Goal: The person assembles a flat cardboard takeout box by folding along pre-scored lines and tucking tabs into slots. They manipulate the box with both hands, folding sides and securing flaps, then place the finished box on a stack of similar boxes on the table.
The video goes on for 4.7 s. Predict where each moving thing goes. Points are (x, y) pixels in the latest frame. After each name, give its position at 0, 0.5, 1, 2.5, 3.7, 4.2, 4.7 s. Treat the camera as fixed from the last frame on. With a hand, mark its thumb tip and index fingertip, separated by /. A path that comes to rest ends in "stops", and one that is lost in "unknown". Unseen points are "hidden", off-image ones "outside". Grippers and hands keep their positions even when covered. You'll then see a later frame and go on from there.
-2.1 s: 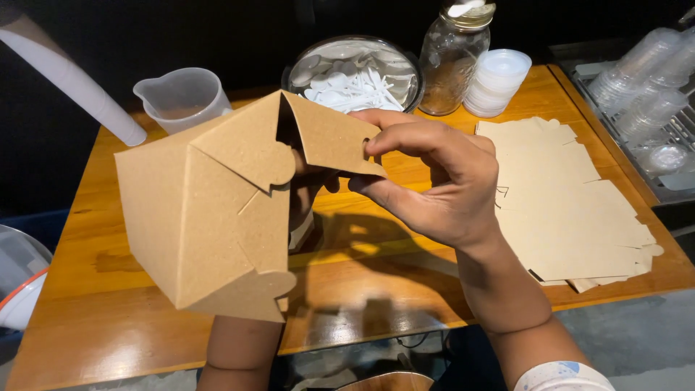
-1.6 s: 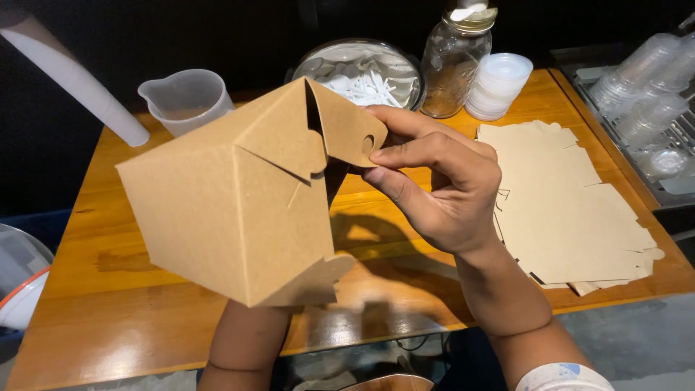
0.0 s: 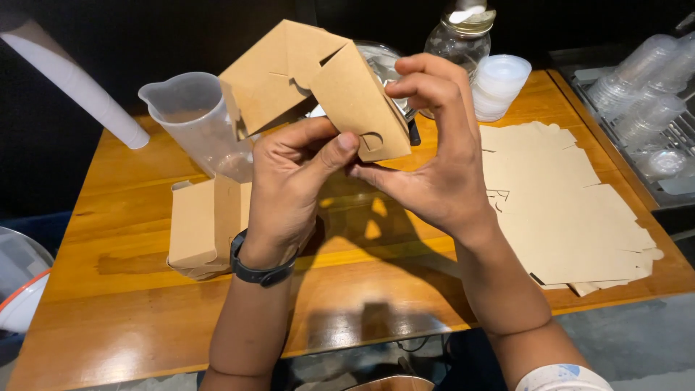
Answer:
brown cardboard takeout box: (313, 87) (275, 92) (271, 151) (365, 110) (346, 125) (347, 108) (346, 112)
left hand: (353, 139)/(361, 133) (344, 130)/(344, 129) (351, 141)/(347, 117) (361, 133)/(360, 123) (359, 142)/(356, 141) (359, 137)/(360, 134) (361, 141)/(363, 141)
right hand: (344, 161)/(394, 88) (346, 146)/(372, 118) (379, 129)/(381, 127) (379, 143)/(397, 144) (380, 126)/(400, 125) (386, 126)/(403, 128) (379, 127)/(394, 131)

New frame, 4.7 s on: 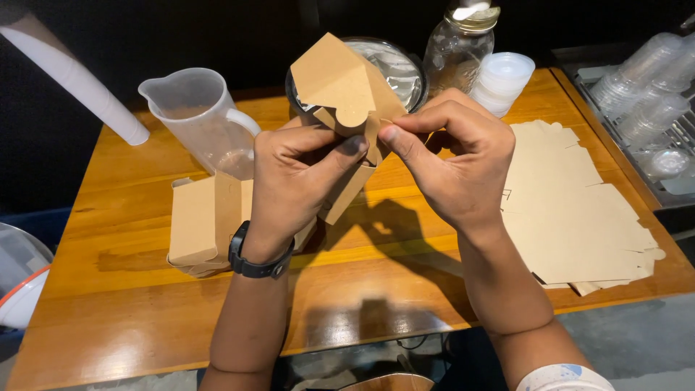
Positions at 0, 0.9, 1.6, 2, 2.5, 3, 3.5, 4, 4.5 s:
brown cardboard takeout box: (350, 111) (383, 130) (366, 109) (355, 98) (375, 56) (317, 81) (357, 181) (361, 198) (375, 209)
left hand: (365, 141)/(366, 140) (380, 158)/(393, 137) (376, 144)/(378, 150) (377, 137)/(370, 156) (403, 120)/(405, 129) (211, 96)/(178, 49) (293, 100)/(264, 45) (314, 119)/(315, 95) (313, 115)/(310, 89)
right hand: (383, 126)/(398, 130) (405, 114)/(440, 97) (403, 116)/(437, 74) (398, 122)/(435, 86) (434, 86)/(574, 3) (373, 154)/(424, 38) (455, 97)/(418, 44) (435, 129)/(428, 83) (450, 115)/(429, 66)

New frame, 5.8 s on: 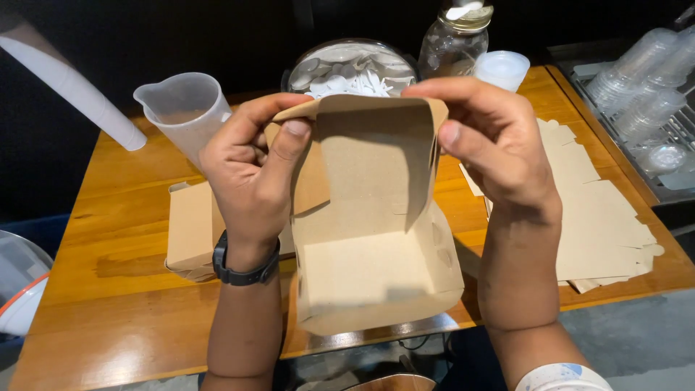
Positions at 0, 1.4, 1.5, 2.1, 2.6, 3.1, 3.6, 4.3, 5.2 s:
brown cardboard takeout box: (371, 217) (335, 102) (323, 103) (306, 106) (342, 79) (340, 86) (414, 56) (369, 55) (343, 187)
left hand: (298, 120)/(302, 101) (257, 176)/(280, 118) (256, 176)/(278, 117) (239, 155)/(252, 98) (283, 153)/(263, 84) (288, 144)/(258, 74) (355, 174)/(357, 139) (371, 156)/(364, 101) (249, 155)/(258, 119)
right hand: (440, 129)/(414, 89) (490, 74)/(564, 19) (476, 74)/(510, 34) (431, 90)/(427, 51) (401, 107)/(405, 118) (394, 115)/(402, 132) (423, 98)/(416, 114) (425, 92)/(416, 97) (400, 125)/(403, 90)

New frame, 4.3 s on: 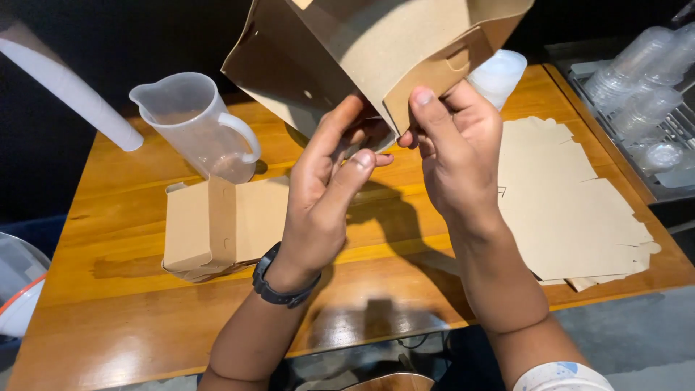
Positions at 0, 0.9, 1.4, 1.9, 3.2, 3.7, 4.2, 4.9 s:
brown cardboard takeout box: (364, 54) (338, 187) (334, 176) (243, 217) (219, 222) (224, 220) (223, 215) (209, 254)
stack of folded cardboard boxes: (228, 225) (228, 225) (228, 225) (228, 225) (228, 225) (228, 225) (228, 225) (147, 341)
left hand: (366, 156)/(359, 100) (241, 155)/(252, 119) (383, 298)/(350, 232) (216, 229)/(130, 202) (203, 198)/(133, 179) (208, 207)/(156, 183) (210, 196)/(155, 175) (199, 215)/(175, 195)
right hand: (420, 92)/(411, 96) (395, 124)/(398, 89) (389, 155)/(394, 103) (331, 168)/(332, 124) (252, 195)/(268, 168) (261, 191)/(265, 179) (250, 184)/(261, 185) (237, 228)/(255, 221)

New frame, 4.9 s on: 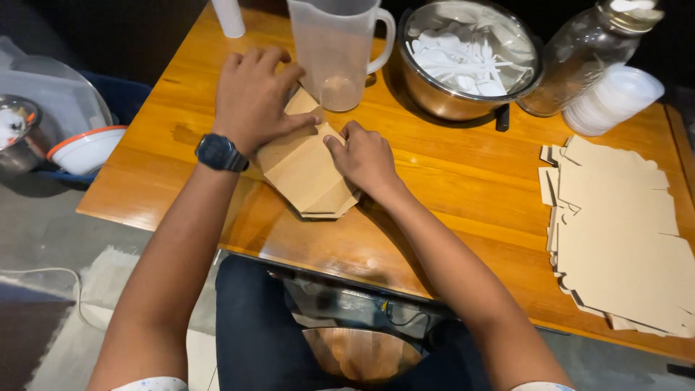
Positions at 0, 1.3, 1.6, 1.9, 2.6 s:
brown cardboard takeout box: (299, 152) (269, 148) (274, 147) (277, 147) (283, 146)
stack of folded cardboard boxes: (304, 179) (274, 174) (279, 170) (283, 169) (291, 175)
left hand: (312, 110)/(296, 83) (238, 141)/(195, 116) (227, 121)/(205, 106) (228, 122)/(211, 108) (258, 121)/(226, 88)
right hand: (329, 139)/(342, 141) (243, 95)/(270, 65) (255, 91)/(284, 65) (266, 84)/(284, 66) (277, 86)/(284, 66)

